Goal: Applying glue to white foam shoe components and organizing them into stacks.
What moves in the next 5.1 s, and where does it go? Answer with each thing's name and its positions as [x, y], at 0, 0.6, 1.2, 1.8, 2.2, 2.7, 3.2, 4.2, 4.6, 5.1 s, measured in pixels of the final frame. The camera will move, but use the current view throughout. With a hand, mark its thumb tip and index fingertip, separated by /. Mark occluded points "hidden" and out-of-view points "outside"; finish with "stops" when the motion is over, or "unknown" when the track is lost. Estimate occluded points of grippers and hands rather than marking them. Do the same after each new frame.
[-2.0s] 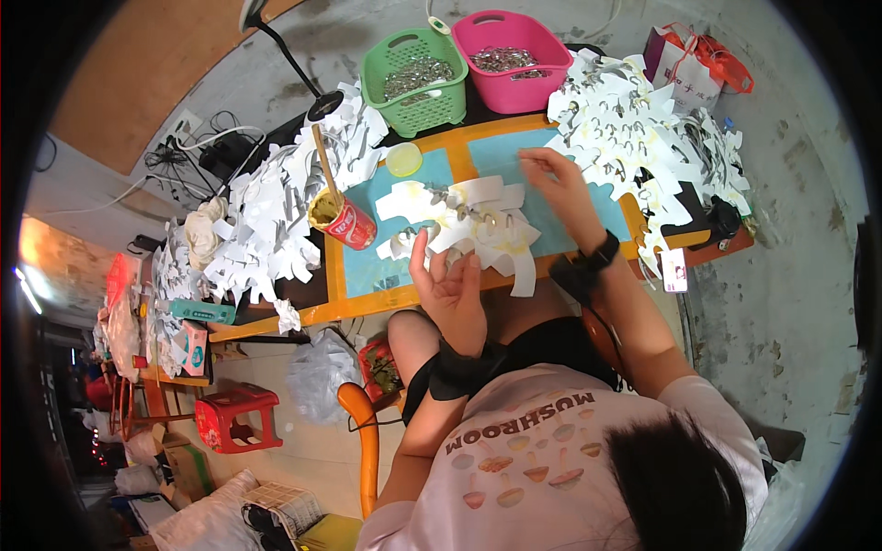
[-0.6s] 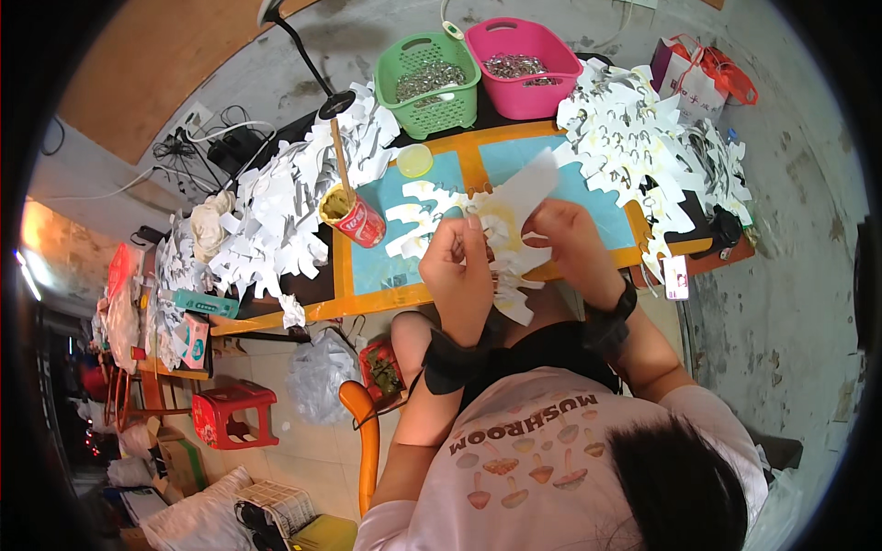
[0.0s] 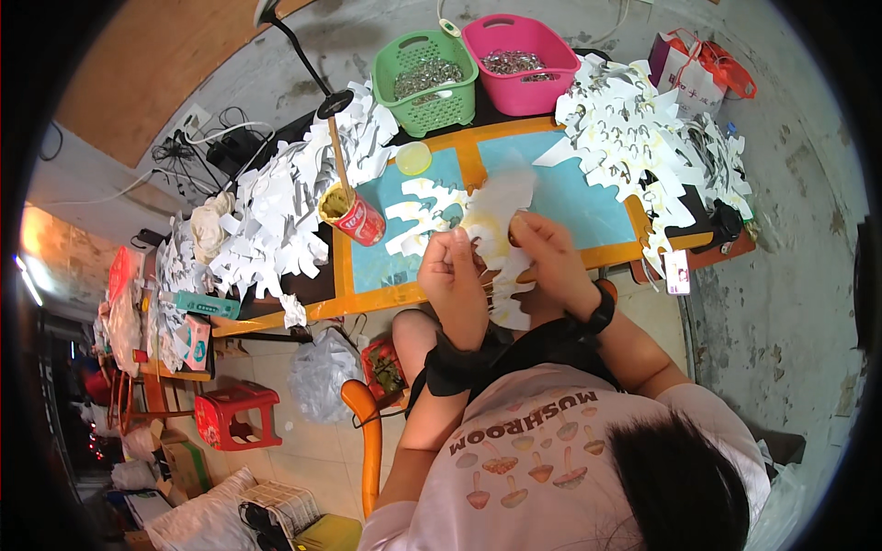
white foam shoe piece with metal rings: [493, 223] [496, 220] [492, 217] [479, 224] [492, 229] [462, 252] [447, 268] [417, 283] [512, 232] [530, 242]
left hand: [463, 230]/[475, 248] [496, 255]/[481, 226] [448, 219]/[451, 202] [428, 208]/[441, 201] [497, 276]/[503, 290] [479, 240]/[498, 244] [467, 255]/[487, 252] [467, 230]/[432, 207] [478, 248]/[448, 198] [462, 252]/[420, 223]
right hand: [505, 229]/[498, 223] [522, 199]/[506, 211] [544, 207]/[510, 191] [514, 201]/[496, 198] [490, 188]/[484, 206] [470, 212]/[484, 211] [464, 223]/[477, 235] [527, 174]/[510, 156] [548, 180]/[469, 181] [576, 201]/[485, 187]

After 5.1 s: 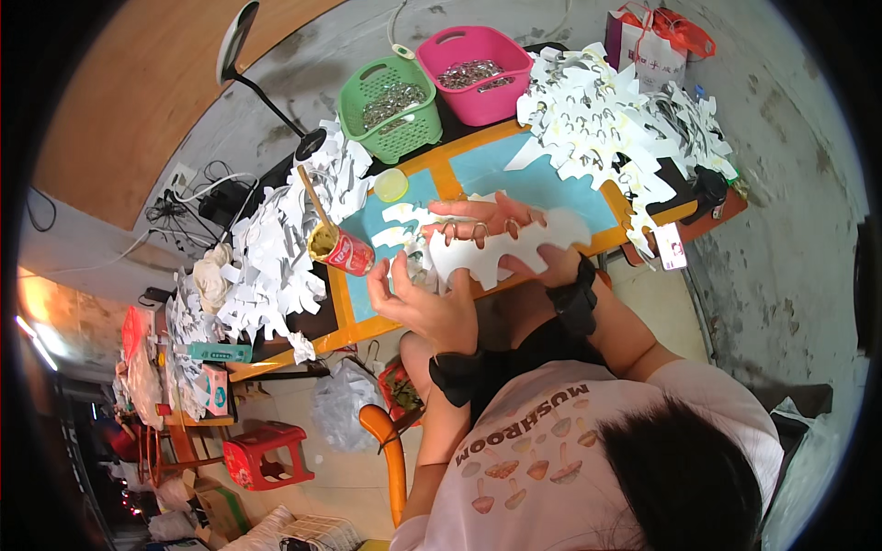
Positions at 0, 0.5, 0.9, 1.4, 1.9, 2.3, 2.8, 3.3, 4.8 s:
white foam shoe piece with metal rings: [496, 251] [499, 261] [495, 266] [462, 267] [454, 271] [458, 274] [460, 273] [447, 258] [458, 249]
left hand: [445, 269]/[397, 250] [451, 274]/[432, 271] [453, 264]/[484, 259] [435, 267]/[460, 262] [438, 269]/[464, 276] [444, 266]/[470, 282] [449, 267]/[474, 280] [412, 264]/[446, 252] [522, 255]/[540, 250]
right hand: [536, 202]/[450, 205] [488, 233]/[475, 229] [473, 222]/[464, 231] [456, 236]/[454, 238] [448, 247]/[454, 238] [446, 252]/[456, 244] [448, 252]/[452, 248] [484, 234]/[448, 186] [539, 153]/[531, 119]

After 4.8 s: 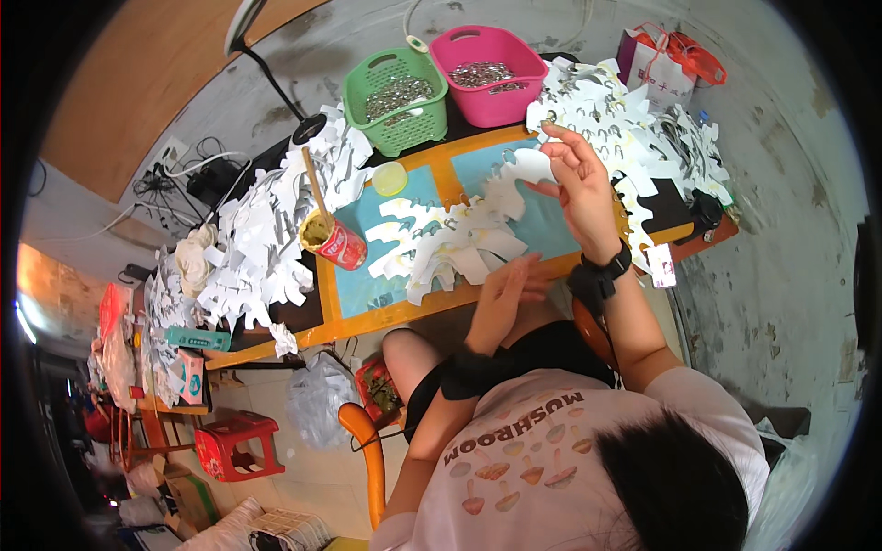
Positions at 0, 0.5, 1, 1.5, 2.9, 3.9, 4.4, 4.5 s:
white foam shoe piece with metal rings: [506, 190] [459, 219] [430, 227] [446, 235] hidden hidden hidden hidden
white foam shoe piece with metal rings: [635, 214] [635, 214] [635, 214] [630, 213] [503, 232] [444, 241] stops
white foam shoe piece with metal rings: hidden hidden hidden hidden [582, 161] [571, 169] [579, 180] [581, 195]
left hand: [523, 263]/[540, 259] [465, 228]/[437, 200] [452, 238]/[417, 209] [497, 247]/[503, 239] [466, 250]/[447, 210] [511, 246]/[502, 225] [540, 241]/[529, 214] [544, 227]/[522, 197]
right hand: [550, 162]/[545, 127] [552, 196]/[531, 177] [548, 181]/[539, 159] [618, 225]/[628, 202] [560, 215]/[535, 197] [595, 177]/[597, 150] [592, 180]/[596, 165] [585, 187]/[589, 171]

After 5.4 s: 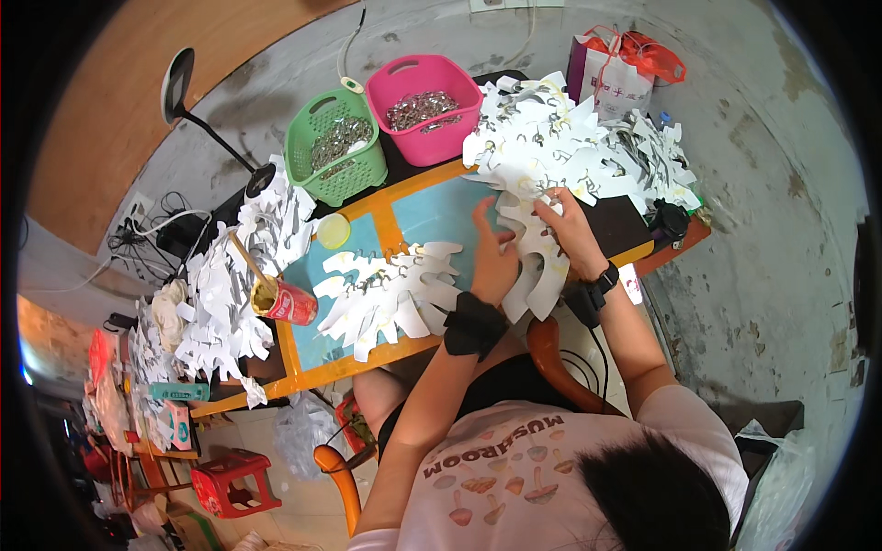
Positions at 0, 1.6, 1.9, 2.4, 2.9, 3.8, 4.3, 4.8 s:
white foam shoe piece with metal rings: [532, 251] [392, 290] [392, 290] [392, 290] [392, 290] hidden hidden hidden
white foam shoe piece with metal rings: hidden [532, 210] [492, 265] [501, 253] [505, 217] [505, 217] [505, 217] [473, 224]
white foam shoe piece with metal rings: hidden hidden hidden [527, 180] [520, 230] [392, 274] [373, 279] [344, 299]
left hand: [517, 232]/[491, 204] [372, 277]/[338, 268] [480, 255]/[484, 244] [498, 252]/[501, 249] [504, 242]/[508, 248] [362, 246]/[366, 255] [355, 252]/[363, 248] [330, 279]/[333, 276]
right hand: [534, 204]/[539, 199] [564, 232]/[569, 210] [516, 271]/[504, 256] [550, 204]/[550, 166] [525, 237]/[518, 189] [562, 212]/[537, 167] [467, 225]/[453, 173] [465, 210]/[459, 205]

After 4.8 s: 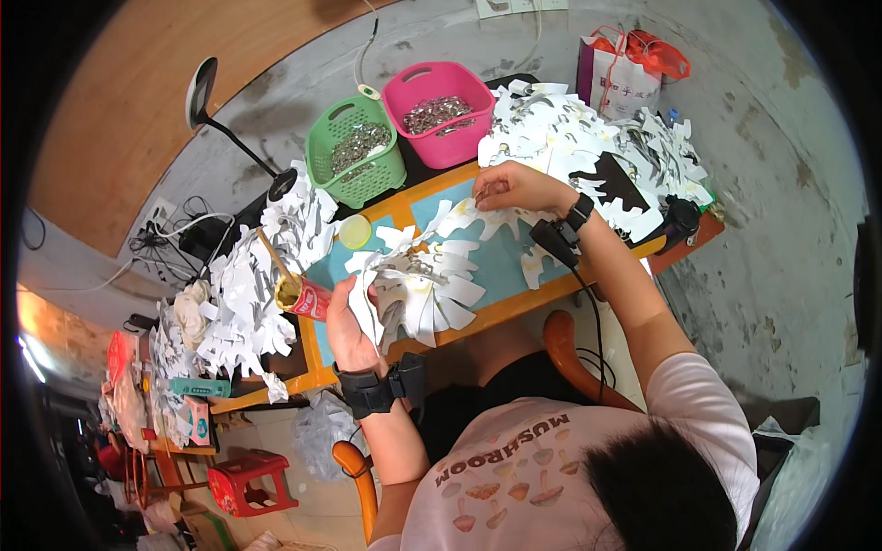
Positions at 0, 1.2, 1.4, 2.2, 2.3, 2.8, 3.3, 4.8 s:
white foam shoe piece with metal rings: [485, 216] [456, 236] [452, 257] [435, 294] [437, 291] [465, 288] [478, 278] [492, 282]
white foam shoe piece with metal rings: [365, 296] [398, 294] [394, 292] hidden hidden hidden hidden hidden
white foam shoe piece with metal rings: hidden hidden hidden [537, 202] [539, 203] [568, 195] [493, 231] [516, 222]
left hand: [352, 276]/[354, 275] [389, 312]/[366, 299] [383, 307]/[361, 299] [410, 275]/[425, 247] [407, 275]/[425, 248] [427, 277]/[446, 253] [470, 255]/[488, 241] [444, 278]/[456, 256]
right hand: [480, 209]/[475, 205] [442, 177]/[430, 181] [429, 202]/[415, 208] [539, 223]/[540, 190] [547, 227]/[546, 197] [569, 161]/[552, 153] [503, 249]/[484, 214] [553, 241]/[559, 220]

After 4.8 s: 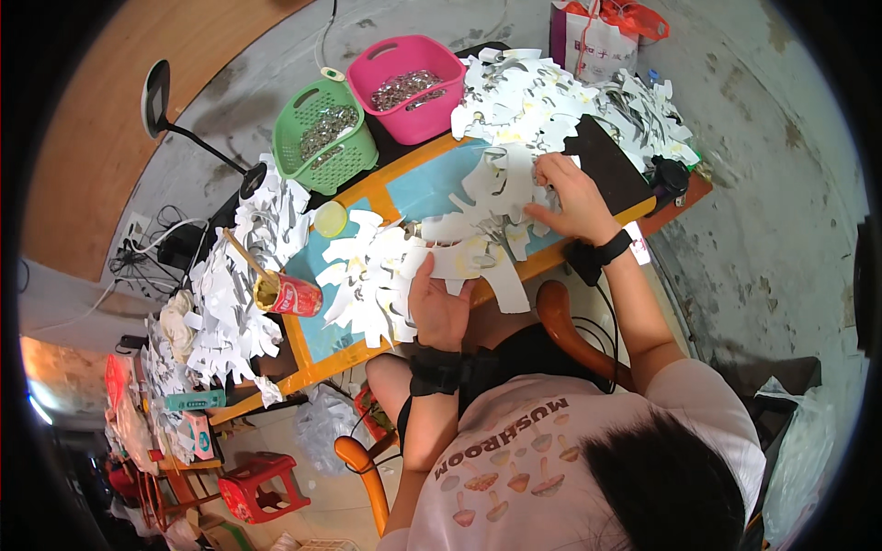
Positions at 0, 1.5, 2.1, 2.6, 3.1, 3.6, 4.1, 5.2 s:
white foam shoe piece with metal rings: [475, 259] [358, 291] [358, 291] [358, 291] [358, 291] [358, 291] [358, 291] hidden
white foam shoe piece with metal rings: [496, 193] [431, 255] [431, 255] hidden hidden hidden hidden hidden
white foam shoe piece with metal rings: hidden [548, 182] [534, 178] [509, 251] [490, 258] [487, 258] [480, 258] [384, 278]
white foam shoe piece with metal rings: hidden hidden hidden [525, 173] [530, 176] [535, 182] [542, 159] [474, 251]
left hand: [425, 258]/[436, 234] [398, 308]/[368, 286] [413, 316]/[391, 295] [481, 261]/[491, 228] [477, 275]/[450, 232] [472, 277]/[443, 231] [470, 276]/[440, 230] [420, 267]/[387, 254]
right hand: [537, 210]/[542, 187] [569, 142]/[565, 148] [545, 164]/[528, 137] [569, 241]/[540, 203] [541, 208]/[540, 183] [564, 165]/[563, 162] [568, 141]/[558, 137] [551, 190]/[531, 181]

